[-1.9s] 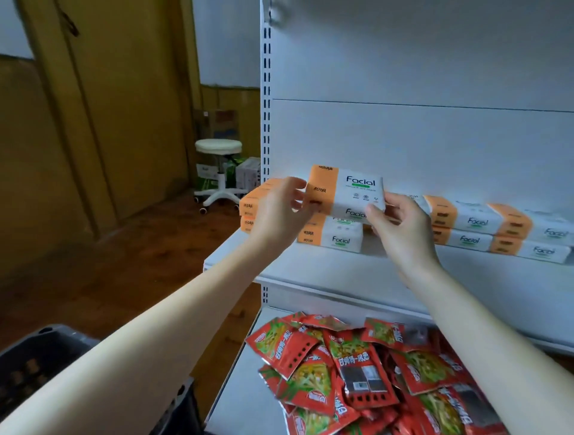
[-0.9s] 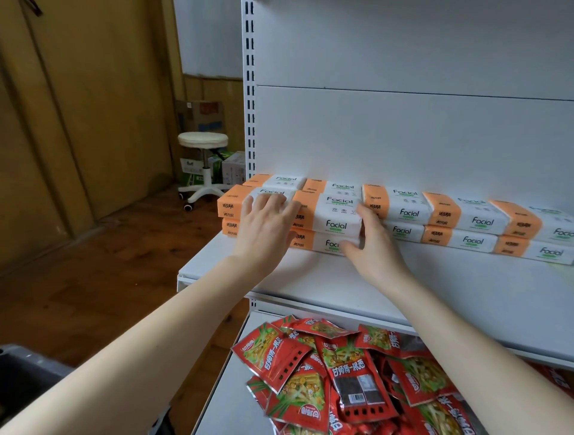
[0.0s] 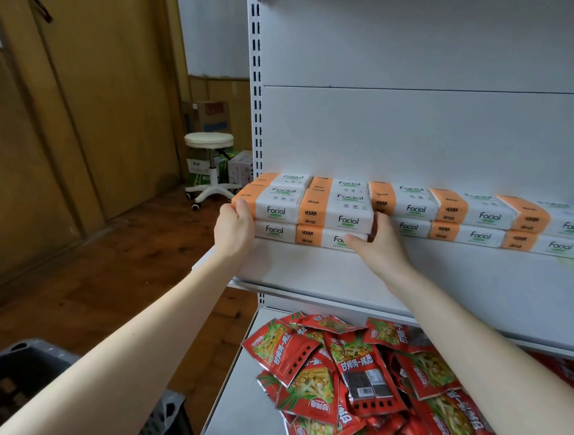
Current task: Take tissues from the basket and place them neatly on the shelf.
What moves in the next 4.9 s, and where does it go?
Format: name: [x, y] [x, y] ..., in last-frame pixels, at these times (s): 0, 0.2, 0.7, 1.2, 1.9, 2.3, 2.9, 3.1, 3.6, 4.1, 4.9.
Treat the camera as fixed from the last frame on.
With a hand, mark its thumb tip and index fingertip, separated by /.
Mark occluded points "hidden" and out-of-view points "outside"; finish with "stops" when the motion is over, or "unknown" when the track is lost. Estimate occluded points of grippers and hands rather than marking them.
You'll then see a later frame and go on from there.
orange and white tissue pack: hidden hidden hidden hidden outside outside outside outside [195, 284] [448, 254] [418, 242]
left hand: [234, 197]/[236, 209] [235, 198]/[234, 209] [240, 199]/[236, 210] [201, 247]/[198, 250] outside outside outside outside [169, 291]/[165, 293] [405, 269]/[398, 259] [396, 263]/[388, 259]
right hand: [343, 236]/[357, 217] [343, 237]/[358, 219] [341, 238]/[357, 222] [241, 280]/[248, 254] outside outside outside [27, 382]/[46, 358] [263, 260]/[264, 251] [479, 257]/[476, 241] [427, 250]/[432, 230]

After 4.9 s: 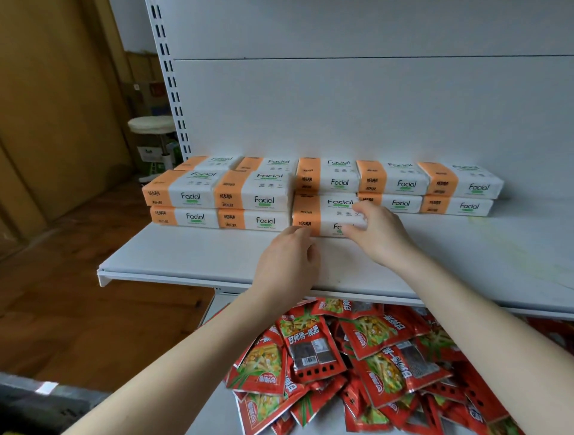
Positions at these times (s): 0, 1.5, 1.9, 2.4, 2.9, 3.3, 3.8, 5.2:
orange and white tissue pack: hidden hidden hidden outside outside [49, 326] [314, 213] [327, 193]
left hand: [310, 238]/[308, 235] outside outside outside outside [27, 339]/[35, 340] [292, 225]/[273, 220] [290, 228]/[290, 203]
right hand: [345, 222]/[353, 202] outside outside outside outside [139, 297]/[114, 289] [345, 211]/[339, 203] [352, 194]/[356, 176]

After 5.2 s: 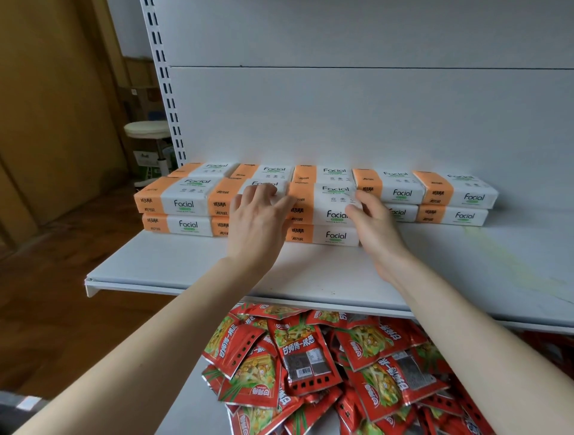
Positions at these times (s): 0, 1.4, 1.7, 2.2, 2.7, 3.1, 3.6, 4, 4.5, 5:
orange and white tissue pack: outside outside outside outside outside outside [304, 255] [431, 269] [404, 230] [402, 227]
left hand: [285, 237]/[286, 211] outside outside outside outside outside [251, 242]/[238, 241] [400, 260]/[387, 248] [383, 257]/[385, 261] [379, 246]/[382, 244]
right hand: [348, 204]/[352, 185] outside outside outside outside outside [349, 239]/[353, 243] [452, 265]/[469, 239] [420, 238]/[427, 218] [423, 235]/[429, 213]

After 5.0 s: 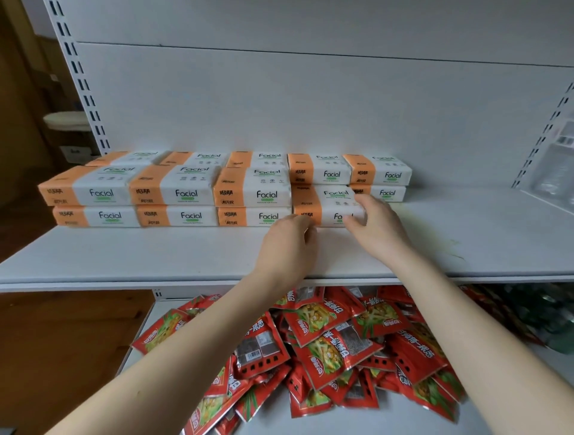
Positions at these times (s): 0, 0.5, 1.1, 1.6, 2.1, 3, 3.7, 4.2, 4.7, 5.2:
orange and white tissue pack: outside outside outside hidden outside [150, 236] [352, 173] [329, 185] stops
left hand: [306, 223]/[311, 222] [144, 315]/[162, 308] outside outside outside [90, 249]/[102, 242] [319, 180]/[314, 157] [295, 198]/[293, 184] [295, 223]/[296, 193] [244, 249]/[244, 232]
right hand: [347, 211]/[354, 191] [134, 311]/[137, 307] outside outside outside [183, 203]/[195, 189] [376, 165]/[376, 171] [363, 179]/[354, 192] [368, 182]/[355, 190] [278, 215]/[269, 222]

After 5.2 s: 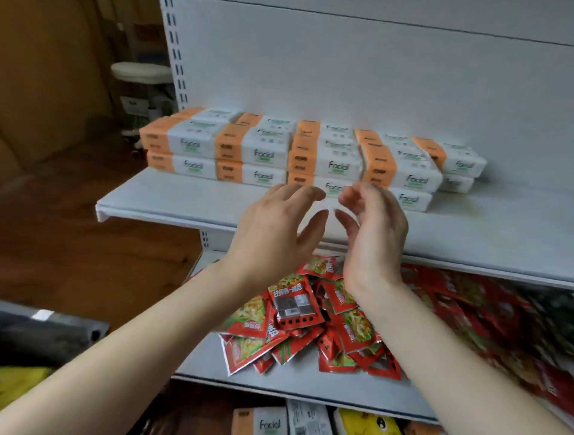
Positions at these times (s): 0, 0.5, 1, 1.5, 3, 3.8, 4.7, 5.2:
orange and white tissue pack: outside outside outside outside [357, 169] [489, 216] [453, 194] [457, 198]
left hand: [324, 212]/[319, 198] outside outside outside [335, 182]/[307, 171] [468, 210]/[457, 202] [457, 212]/[447, 215] [458, 199]/[458, 195]
right hand: [357, 186]/[353, 190] outside outside outside [393, 165]/[387, 159] [509, 212]/[514, 205] [487, 191]/[472, 186] [497, 182]/[480, 169]

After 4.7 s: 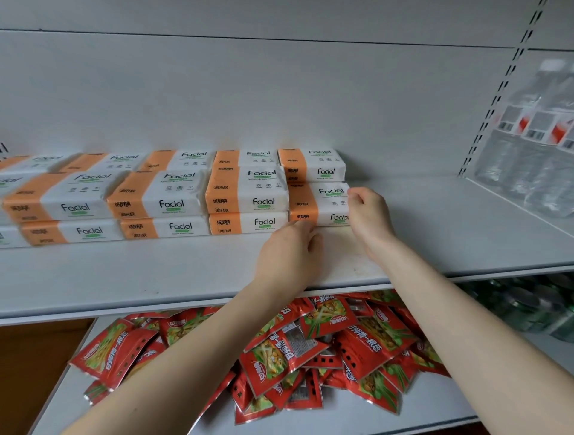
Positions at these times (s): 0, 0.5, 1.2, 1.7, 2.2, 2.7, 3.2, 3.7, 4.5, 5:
orange and white tissue pack: hidden hidden hidden hidden hidden outside outside [110, 261] [326, 179] [320, 186]
left hand: [314, 227]/[313, 229] [290, 221]/[297, 214] outside outside outside outside outside [111, 271]/[105, 234] [302, 187]/[304, 168] [289, 222]/[293, 198]
right hand: [354, 194]/[344, 190] [331, 193]/[316, 181] outside outside outside outside outside [193, 223]/[188, 217] [363, 175]/[355, 185] [354, 178]/[343, 177]

